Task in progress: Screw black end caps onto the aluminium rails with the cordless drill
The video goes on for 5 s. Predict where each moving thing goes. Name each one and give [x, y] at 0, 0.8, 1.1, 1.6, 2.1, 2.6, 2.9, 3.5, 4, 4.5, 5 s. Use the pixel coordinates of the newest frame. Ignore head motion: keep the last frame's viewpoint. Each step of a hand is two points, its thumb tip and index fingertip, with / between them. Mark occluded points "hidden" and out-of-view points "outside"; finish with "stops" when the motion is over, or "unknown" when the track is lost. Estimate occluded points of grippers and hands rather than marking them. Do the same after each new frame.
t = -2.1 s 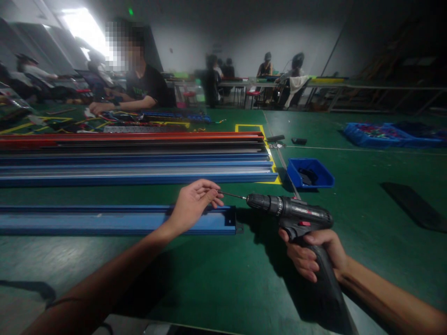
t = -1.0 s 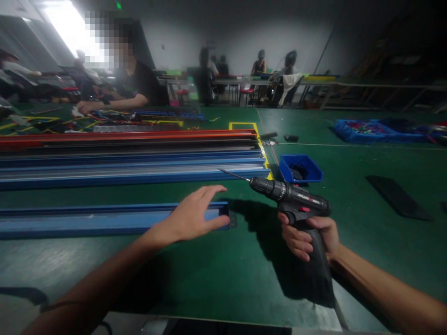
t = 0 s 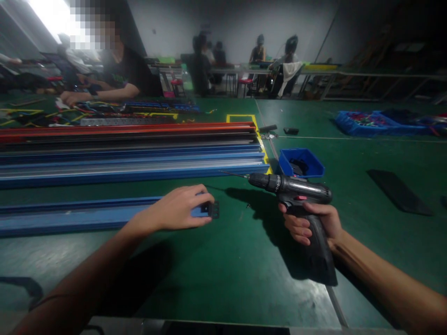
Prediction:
black cordless drill: [302, 197] [297, 200] [297, 201] [300, 209] [295, 215] [293, 214] stops
blue aluminium rail: [106, 215] [91, 217] [86, 216] [85, 218] [88, 220] [88, 220] [88, 220] [94, 219] [94, 219] stops
left hand: [208, 219]/[212, 206] [202, 225]/[207, 209] [203, 224]/[209, 206] [202, 219]/[208, 205] [205, 211]/[207, 205] [205, 212]/[208, 205] [205, 211]/[208, 205] [206, 210]/[207, 205] [205, 210]/[208, 205] [206, 211]/[207, 205] [209, 211]/[207, 205]
right hand: [304, 206]/[285, 209] [298, 208]/[284, 217] [298, 210]/[286, 222] [300, 220]/[290, 233] [296, 225]/[286, 240] [295, 224]/[284, 239] [295, 225]/[284, 239] [295, 224]/[283, 239] [295, 224]/[284, 239] [295, 224]/[283, 239] [292, 226]/[282, 239]

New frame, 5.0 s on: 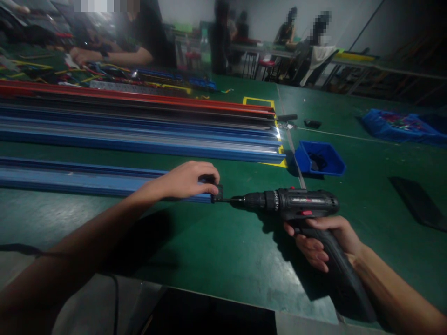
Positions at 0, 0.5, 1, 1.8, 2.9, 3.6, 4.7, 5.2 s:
right hand: [306, 221]/[292, 232] [304, 221]/[287, 230] [304, 222]/[289, 230] [306, 227]/[290, 234] [308, 236]/[290, 237] [301, 234]/[293, 237] [307, 234]/[291, 239] [307, 235]/[291, 238]

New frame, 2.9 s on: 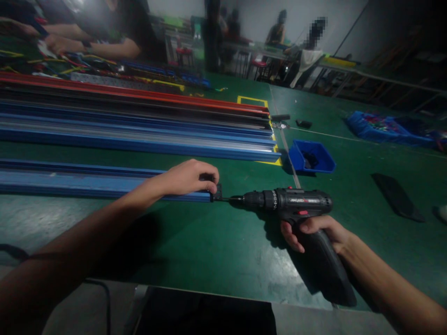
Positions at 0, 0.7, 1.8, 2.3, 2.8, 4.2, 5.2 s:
blue aluminium rail: [106, 181] [100, 182] [97, 182] [101, 183] [101, 182] [96, 182] [96, 182]

